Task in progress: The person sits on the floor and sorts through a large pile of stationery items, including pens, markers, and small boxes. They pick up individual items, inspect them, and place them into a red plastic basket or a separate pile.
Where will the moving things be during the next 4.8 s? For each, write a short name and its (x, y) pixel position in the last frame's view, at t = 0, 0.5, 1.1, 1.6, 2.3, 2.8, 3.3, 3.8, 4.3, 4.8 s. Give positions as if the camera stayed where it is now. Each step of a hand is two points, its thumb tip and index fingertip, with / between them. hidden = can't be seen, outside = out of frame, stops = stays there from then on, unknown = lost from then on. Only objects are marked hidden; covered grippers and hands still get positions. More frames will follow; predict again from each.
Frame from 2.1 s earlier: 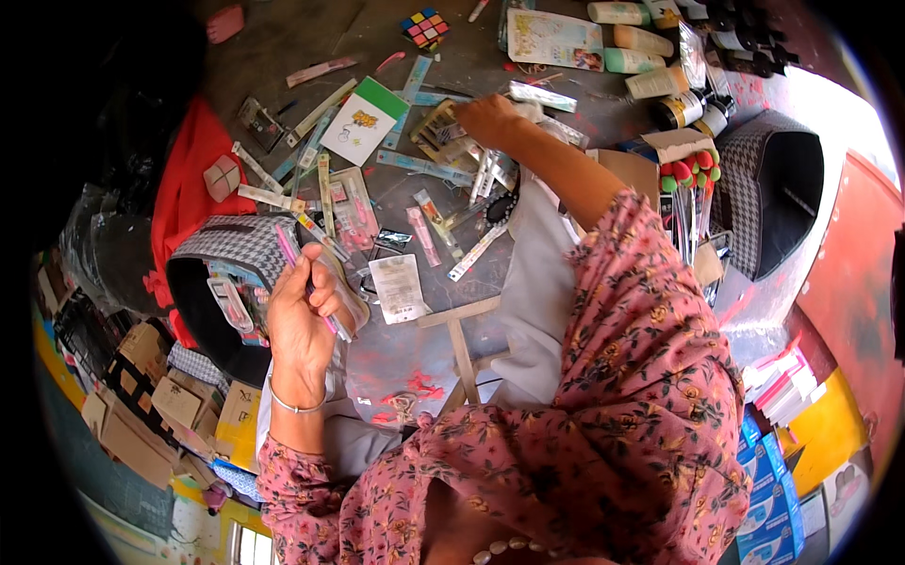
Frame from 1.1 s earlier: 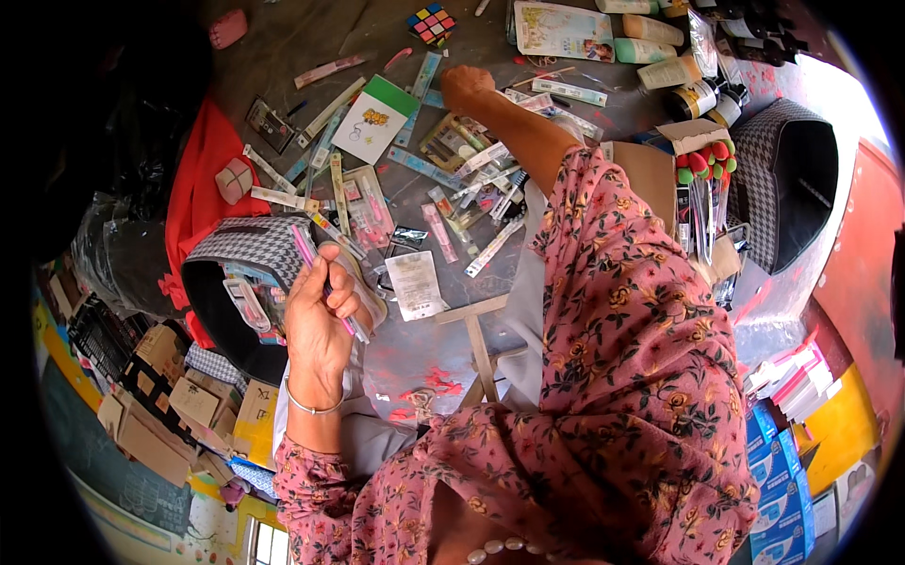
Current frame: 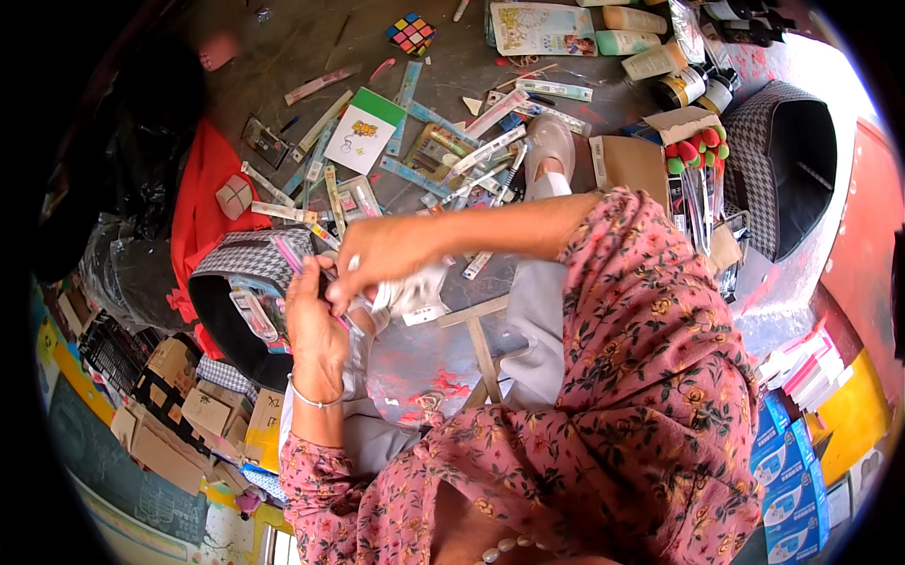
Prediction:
bunch of pens and pencils: (311, 280) (314, 281) (325, 292) (307, 295) (313, 284) (331, 281) (327, 278) (318, 277) (288, 284) (290, 290)
dirty white rag: (414, 290) (564, 85) (367, 191) (416, 210) (530, 91) (398, 219) (400, 203) (418, 137) (527, 100) (569, 92)
yellowish blister pack: (440, 151) (440, 151) (440, 151) (440, 151) (469, 72) (455, 82) stops
thin wooden pencil: (525, 76) (510, 83) (416, 167) (313, 292) (307, 285) (325, 271) (322, 261) (309, 283) (275, 280) hidden
left hand: (308, 257)/(325, 264) (310, 252)/(331, 249) (319, 260)/(339, 246) (297, 266)/(312, 265) (317, 259)/(343, 260) (347, 270)/(370, 256) (338, 268)/(357, 270) (327, 265)/(345, 267) (285, 261)/(308, 248) (292, 268)/(311, 259)
right hand: (348, 281)/(360, 271) (514, 78)/(512, 76) (363, 274)/(346, 265) (400, 269)/(355, 266) (479, 111)/(476, 101) (356, 223)/(345, 215) (348, 204)/(352, 201) (368, 113)/(371, 117) (494, 62)/(467, 50) (536, 49)/(511, 24)

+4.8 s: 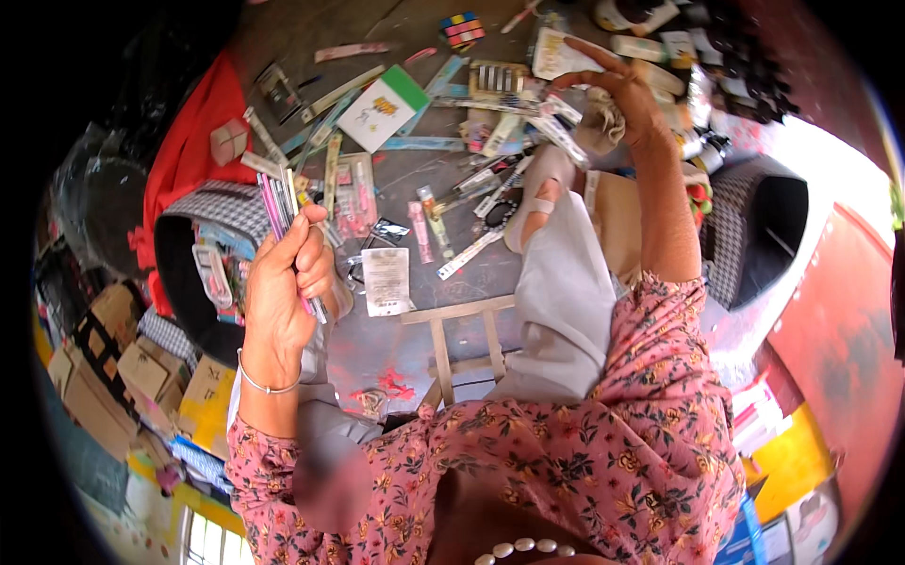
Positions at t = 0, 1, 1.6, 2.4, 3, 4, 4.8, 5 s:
bunch of pens and pencils: (290, 240) (231, 236) (222, 299) (221, 354) hidden (521, 270) (624, 322) (628, 275)
dirty white rag: (600, 124) hidden (594, 338) (572, 335) (577, 326) (593, 375) (674, 342) (687, 362)
left hand: (299, 216)/(321, 212) (198, 190)/(208, 182) (212, 276)/(228, 272) (202, 329)/(219, 341) unknown
right hand: (585, 79)/(568, 50) (624, 318)/(634, 312) (602, 316)/(601, 306) (574, 309)/(570, 309) (579, 296)/(577, 300) (602, 345)/(582, 325) (705, 317)/(693, 316) (716, 335)/(706, 327)

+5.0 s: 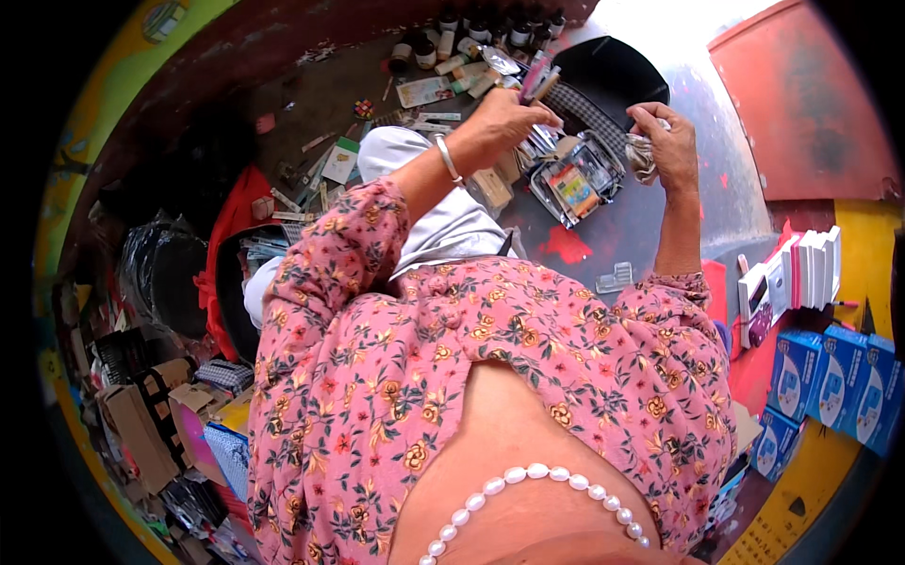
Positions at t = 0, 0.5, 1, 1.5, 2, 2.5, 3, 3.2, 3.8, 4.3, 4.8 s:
bunch of pens and pencils: (529, 90) (513, 91) (463, 86) (363, 119) (338, 143) (317, 166) (297, 179) (301, 178) (289, 190) stops
dirty white rag: (642, 153) (607, 159) (599, 179) (594, 218) (593, 239) (576, 255) (594, 238) (599, 259) (599, 244) (603, 261) (421, 82)
left hand: (557, 120)/(554, 125) (551, 113)/(543, 116) (499, 94)/(498, 93) (387, 105)/(394, 104) (354, 133)/(362, 130) (330, 151)/(337, 149) (306, 160)/(314, 157) (304, 161)/(312, 157) (295, 172)/(300, 169) (276, 173)/(288, 164) (277, 173)/(290, 151)
right hand: (636, 113)/(631, 118) (584, 127)/(582, 118) (587, 155)/(586, 151) (593, 194)/(593, 192) (588, 208)/(589, 208) (578, 231)/(582, 226) (590, 215)/(589, 204) (589, 237)/(591, 240) (598, 215)/(591, 205) (589, 227)/(588, 228) (429, 64)/(414, 40)

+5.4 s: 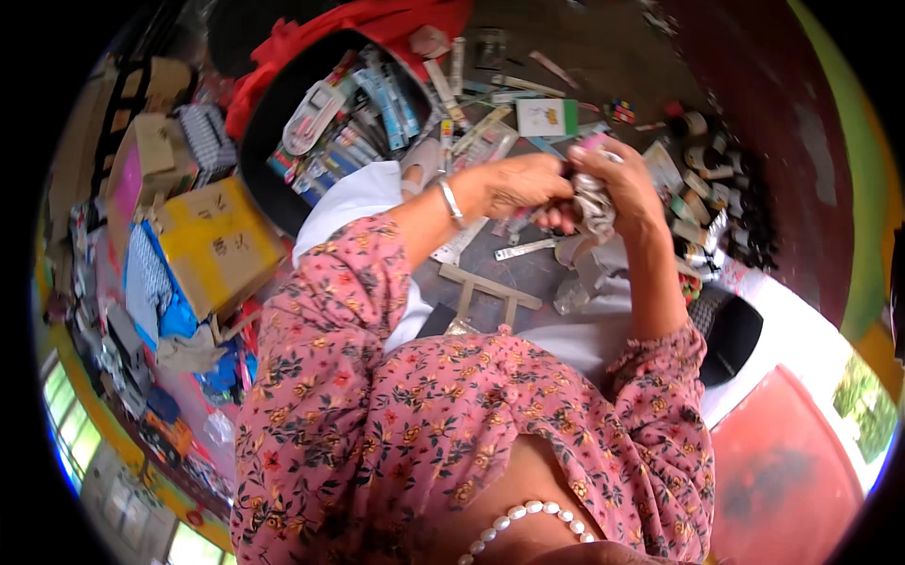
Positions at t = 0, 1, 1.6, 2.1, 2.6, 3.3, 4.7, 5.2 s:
bunch of pens and pencils: (559, 181) (565, 210) (581, 177) (593, 118) (505, 73) (558, 198) (506, 143) (524, 146)
dirty white rag: (594, 202) (593, 158) (617, 201) (607, 166) (552, 195) (675, 150) (609, 180) (601, 137)
left hand: (573, 195)/(577, 211) (590, 213)/(581, 230) (595, 183)/(595, 205) (608, 166)/(593, 103) (513, 52)/(533, 82) (585, 199)/(589, 213) (535, 122)/(548, 132) (543, 130)/(551, 144)
right hand: (579, 151)/(575, 157) (585, 134)/(586, 129) (598, 139)/(584, 145) (631, 119)/(625, 119) (585, 129)/(560, 148) (709, 123)/(702, 122) (580, 138)/(573, 138) (573, 87)/(571, 80)

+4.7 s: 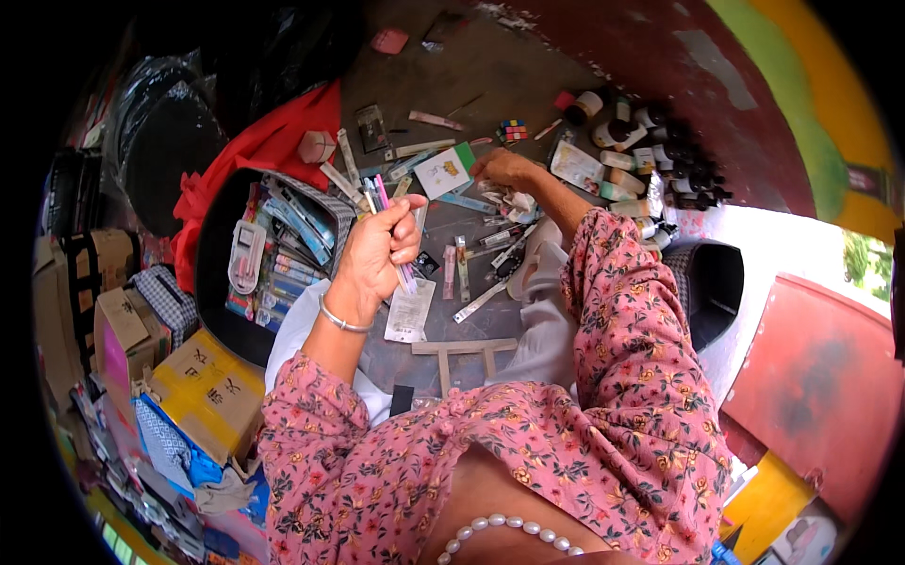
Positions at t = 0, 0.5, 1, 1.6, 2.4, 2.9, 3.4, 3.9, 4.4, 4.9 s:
bunch of pens and pencils: (389, 233) (403, 229) (401, 229) (399, 233) (385, 226) (408, 206) (426, 200) (427, 202) (416, 215) (368, 206)
dirty white rag: (520, 199) (501, 160) (485, 131) (491, 140) (454, 150) (466, 250) (479, 162) (480, 166) (449, 235) (481, 252)
thin dark pen refill: (462, 106) (462, 106) (462, 106) (478, 106) (461, 135) (439, 172) (448, 187) (453, 182) hidden hidden
left hand: (405, 202)/(421, 204) (416, 205)/(429, 213) (418, 212)/(429, 218) (412, 215)/(423, 221) (394, 203)/(406, 204) (420, 173)/(421, 172) (438, 170)/(445, 176) (445, 182)/(449, 184) (412, 180)/(425, 181) (363, 170)/(376, 175)
right hand: (477, 175)/(472, 177) (459, 124)/(457, 118) (447, 118)/(447, 117) (456, 127)/(457, 128) (440, 133)/(441, 134) (434, 218)/(435, 226) (475, 137)/(474, 126) (475, 118)/(465, 131) (429, 205)/(425, 204) (441, 221)/(442, 225)

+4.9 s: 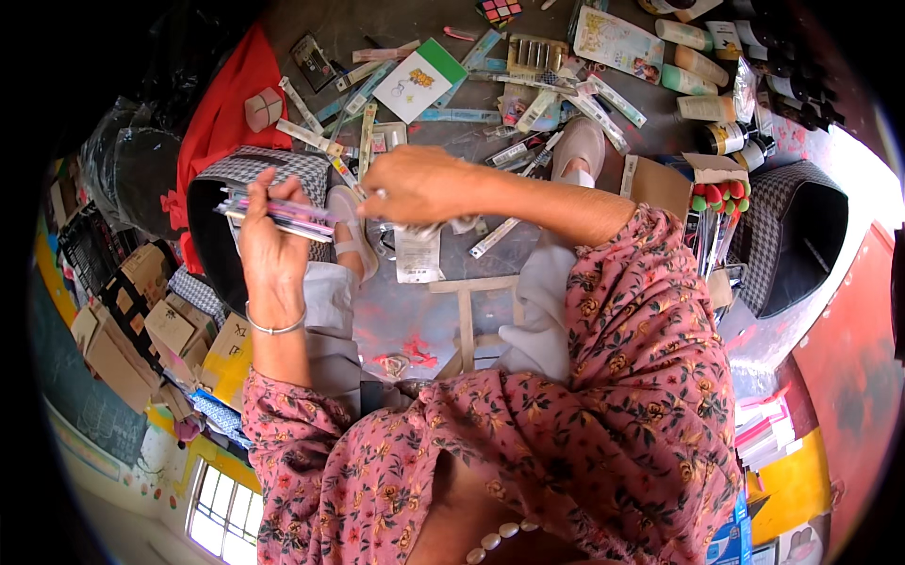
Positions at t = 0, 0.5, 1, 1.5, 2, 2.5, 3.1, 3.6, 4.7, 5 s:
bunch of pens and pencils: (279, 215) (289, 220) (298, 215) (284, 231) (286, 240) (284, 242) (276, 251) (270, 244) (277, 251) (282, 244)
dirty white rag: (441, 223) (415, 262) (408, 280) (478, 156) (518, 95) (496, 81) (467, 64) hidden (468, 135) (450, 142)
white and green notebook: (420, 81) (420, 81) (420, 81) (404, 88) (427, 96) (409, 138) (376, 100) (353, 59) (343, 26) (343, 26)
long white refill packet: hidden hidden hidden hidden hidden hidden hidden (364, 135) (348, 130) (296, 159)
left hand: (255, 178)/(277, 171) (286, 172)/(309, 159) (299, 179)/(332, 167) (269, 191)/(292, 184) (275, 200)/(300, 194) (277, 205)/(298, 202) (264, 205)/(287, 201) (260, 204)/(285, 199) (262, 208)/(283, 203) (268, 202)/(291, 195)
right hand: (365, 204)/(384, 195) (330, 244)/(363, 268) (320, 264)/(359, 292) (408, 100)/(400, 68) (464, 86)/(462, 76) (460, 119)/(458, 115) (422, 97)/(423, 94) (426, 18)/(434, 11) (435, 120)/(433, 117) (412, 132)/(409, 129)

